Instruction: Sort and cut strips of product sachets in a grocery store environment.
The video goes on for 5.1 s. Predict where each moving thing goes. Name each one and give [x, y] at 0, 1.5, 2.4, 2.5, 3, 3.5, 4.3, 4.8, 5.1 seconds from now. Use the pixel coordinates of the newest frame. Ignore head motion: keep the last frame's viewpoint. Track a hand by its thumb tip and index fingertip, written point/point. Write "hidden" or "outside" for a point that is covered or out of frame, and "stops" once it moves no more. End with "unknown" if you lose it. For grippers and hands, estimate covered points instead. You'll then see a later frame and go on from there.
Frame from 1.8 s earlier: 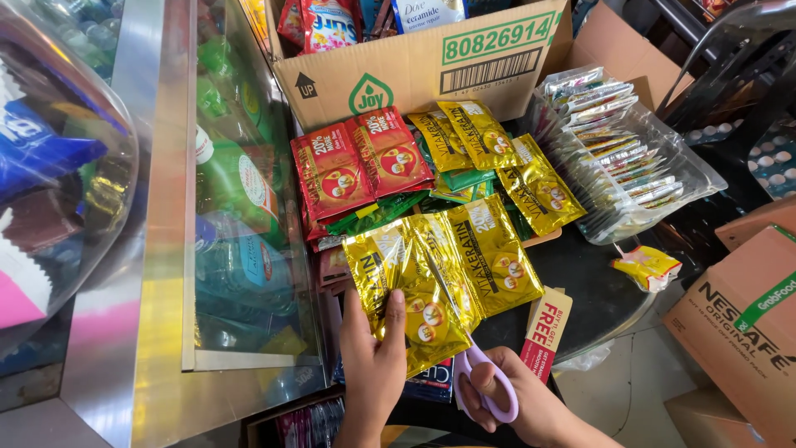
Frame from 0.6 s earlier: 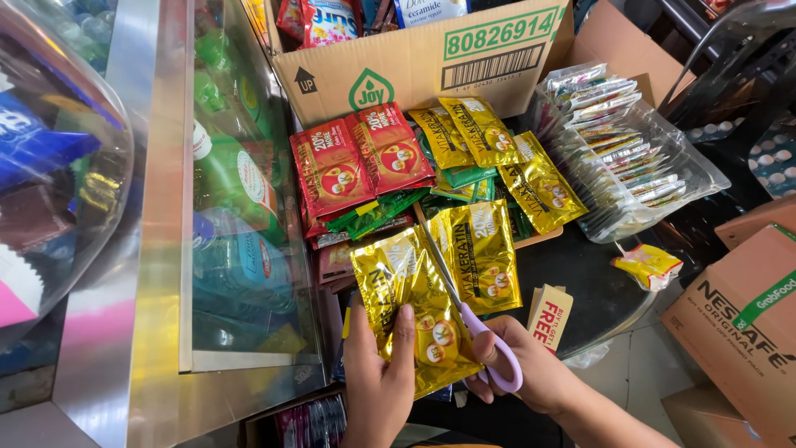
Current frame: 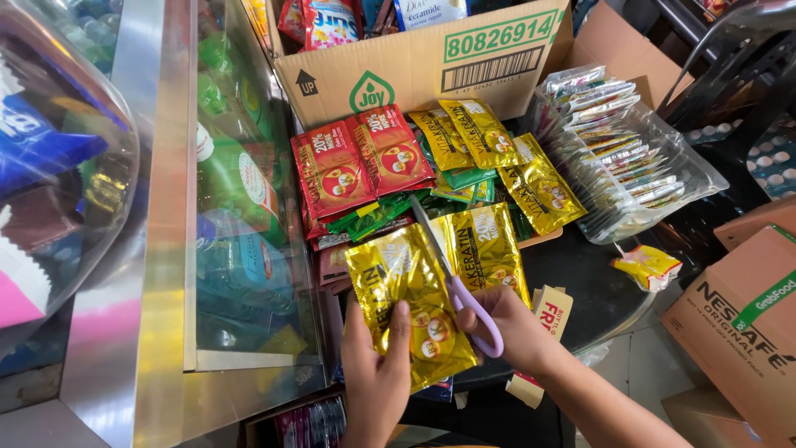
lilac-handled scissors: [454, 284] [515, 393] [492, 355] [492, 353] [490, 349] [487, 348] [484, 344] [480, 322] [485, 319]
gold Keratin sachet strip: [408, 305] [429, 277] [420, 280] [419, 279] [420, 282] [427, 288] [427, 292] [431, 296] [432, 303]
gold Keratin sachet section: [485, 258] [513, 245] [494, 245] [493, 245] [492, 247] [474, 243] [474, 249] stops
left hand: [404, 307]/[391, 288] [412, 282]/[380, 251] [408, 281]/[375, 253] [407, 280]/[375, 255] [408, 286]/[377, 256] [413, 286]/[385, 256] [415, 291]/[385, 261] [418, 298]/[388, 266] [419, 303]/[390, 271]
right hand: [456, 308]/[461, 336] [516, 430]/[503, 433] [505, 397]/[509, 420] [493, 395]/[508, 416] [489, 391]/[493, 407] [487, 385]/[492, 402] [484, 362]/[486, 398] [489, 352]/[485, 387] [513, 351]/[491, 382]

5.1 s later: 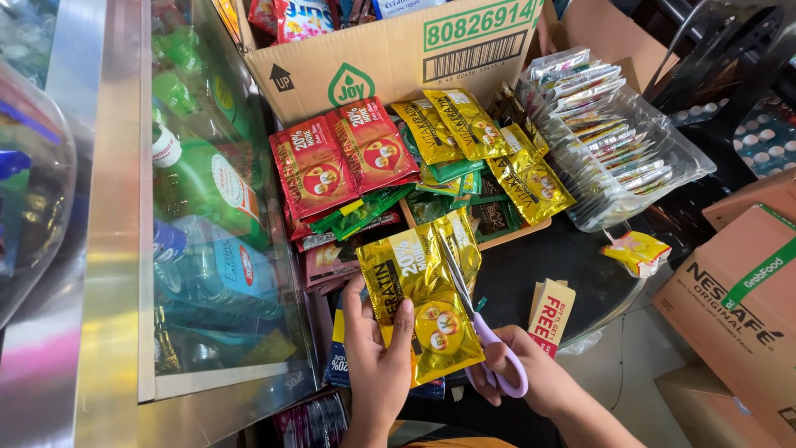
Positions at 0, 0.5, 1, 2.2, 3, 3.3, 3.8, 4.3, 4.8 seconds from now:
lilac-handled scissors: [475, 316] [472, 316] [463, 311] [515, 269] [582, 256] [583, 257] [570, 259] [501, 192] [528, 244]
gold Keratin sachet strip: [419, 302] [411, 307] [408, 306] [416, 304] [568, 135] [469, 69] [478, 109] [472, 132] [472, 132]
gold Keratin sachet section: [460, 249] [451, 247] [450, 248] [459, 264] [476, 185] [457, 82] [471, 119] hidden hidden
orange plastic basket: [475, 197] [475, 197] [475, 197] [475, 197] [475, 197] [475, 197] [475, 197] [472, 199] [467, 219]
left hand: [406, 303]/[376, 270] [403, 307]/[369, 269] [399, 307]/[364, 270] [403, 300]/[369, 269] [451, 173]/[408, 156] [449, 98]/[422, 60] [444, 118]/[409, 84] [491, 271]/[462, 237] [452, 309]/[459, 288]
right hand: [503, 349]/[483, 379] [484, 353]/[471, 371] [467, 353]/[481, 367] [523, 309]/[486, 316] [533, 279]/[530, 280] [537, 281]/[532, 283] [527, 283]/[535, 284] [510, 218]/[532, 190] [549, 264]/[568, 242]

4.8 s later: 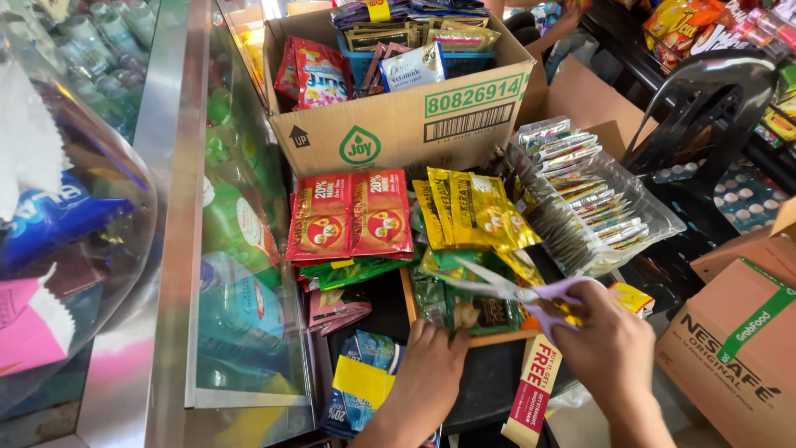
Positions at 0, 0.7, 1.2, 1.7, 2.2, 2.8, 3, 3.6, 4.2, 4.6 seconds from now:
lilac-handled scissors: [527, 295] [448, 237] [530, 203] [471, 198] [492, 214] [433, 256] [360, 273] [554, 265] [544, 287] [540, 279]
pile of gold Keratin sachets: [479, 221] [479, 221] [469, 222] [452, 220] [452, 215] [377, 238] [330, 270] [359, 295] [363, 283] [360, 277]
left hand: [457, 357]/[464, 337] [396, 267]/[392, 241] [436, 253]/[423, 277] [449, 220]/[451, 237] [455, 220]/[465, 223] [382, 262]/[373, 241] [333, 283]/[322, 270] [372, 315]/[289, 317] [402, 322]/[387, 273] [416, 314]/[397, 260]
right hand: [548, 314]/[565, 294] [468, 236]/[489, 218] [512, 225]/[536, 219] [476, 228]/[495, 206] [465, 237]/[496, 222] [397, 279]/[426, 228] [349, 301]/[382, 262] [567, 300]/[591, 294] [569, 318]/[573, 327] [554, 292]/[565, 301]

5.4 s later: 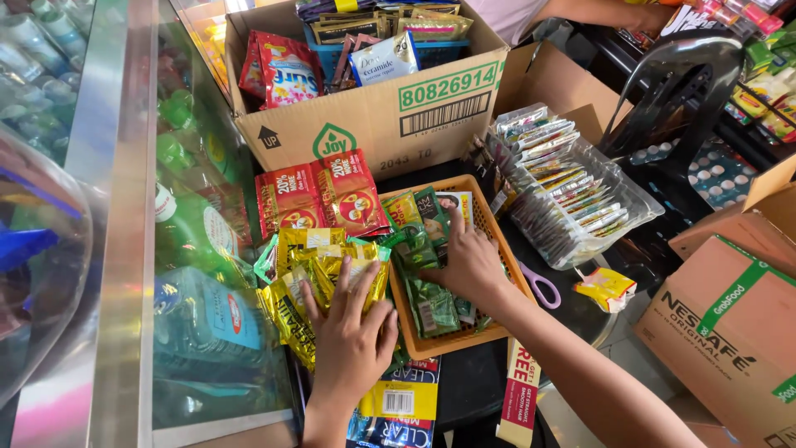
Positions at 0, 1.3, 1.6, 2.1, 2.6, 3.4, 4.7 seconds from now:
pile of gold Keratin sachets: [323, 289] [334, 293] [333, 291] [371, 313] stops
bunch of green and white sachets: [435, 259] [432, 258] [429, 256] [430, 242] [339, 289] [317, 298] [314, 306]
white and navy Cream Silk sachets: hidden hidden hidden hidden [442, 243] [442, 243] [444, 298]
left hand: [394, 315]/[384, 315] [414, 342]/[388, 263] [412, 335]/[389, 265] [414, 368]/[376, 304] [386, 396]/[324, 396] [416, 386]/[395, 331] [398, 369]/[363, 327]
right hand: [421, 279]/[460, 203] [415, 245]/[446, 192] [414, 261]/[437, 199] [441, 237]/[443, 191] [373, 283]/[382, 215] [369, 241]/[370, 232] [467, 327]/[423, 257]

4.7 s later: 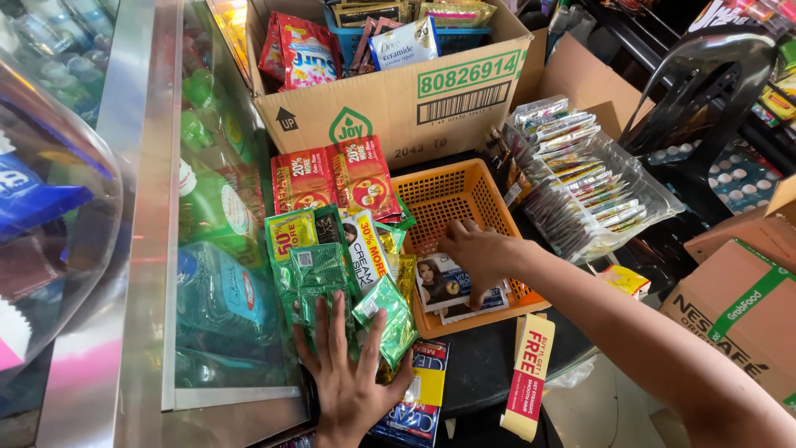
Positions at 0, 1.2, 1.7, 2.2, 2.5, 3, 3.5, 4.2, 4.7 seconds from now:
bunch of green and white sachets: [338, 280] [349, 278] [343, 277] [338, 276] [332, 284] [335, 265] [359, 262] [358, 281] [386, 277]
white and navy Cream Silk sachets: [458, 285] [470, 207] [520, 201] [540, 216] stops
green Sunsilk sachet stack: [307, 261] [306, 263] [308, 260] [306, 260] [303, 267] [322, 258] [353, 250] [337, 263] [320, 328]
green Sunsilk sachet: [386, 321] [386, 321] [386, 321] [385, 314] [395, 305] [475, 292] [452, 303] [411, 292] [418, 282]
left hand: [412, 353]/[380, 308] [408, 350]/[379, 310] [411, 352]/[377, 309] [409, 362]/[356, 323] [386, 366]/[339, 332] [363, 320]/[345, 283] [396, 301]/[377, 263] [344, 301]/[309, 279] [287, 314]/[323, 324]
right hand: [479, 315]/[437, 244] [482, 236]/[486, 201] [524, 227]/[536, 181] [379, 342]/[397, 284] [386, 332]/[405, 262] [460, 251]/[458, 249] [445, 254]/[449, 241] [411, 240]/[392, 258] [415, 234]/[379, 263]

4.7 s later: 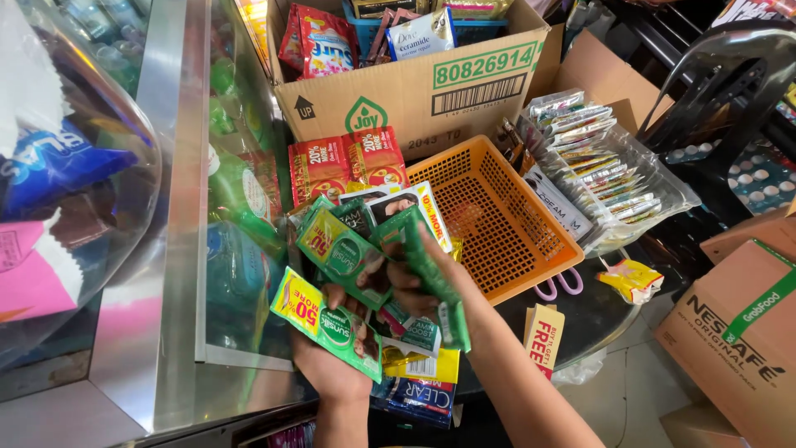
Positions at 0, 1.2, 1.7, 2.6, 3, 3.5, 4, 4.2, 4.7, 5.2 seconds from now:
green Sunsilk sachet stack: [331, 317] [343, 239] [395, 224] [475, 198] [456, 177] [454, 180] [455, 173] [458, 172] [452, 170] [449, 170]
green Sunsilk sachet: [429, 274] [352, 243] [404, 225] [484, 201] hidden hidden hidden hidden hidden hidden
left hand: [299, 302]/[334, 313] [347, 293]/[320, 260] [340, 290]/[347, 245] [381, 327]/[374, 299] [390, 321]/[352, 293] [388, 321]/[359, 313] [391, 321]/[360, 319] [392, 322]/[361, 321] [392, 322]/[356, 311] [397, 325]/[373, 317]
right hand: [427, 227]/[391, 254] [345, 229]/[372, 213] [409, 196]/[410, 209] [482, 166]/[470, 183] [453, 152]/[433, 168] [449, 177]/[449, 179] [443, 205]/[437, 184] [440, 182]/[437, 173] [435, 181]/[434, 156] [417, 350]/[404, 293]

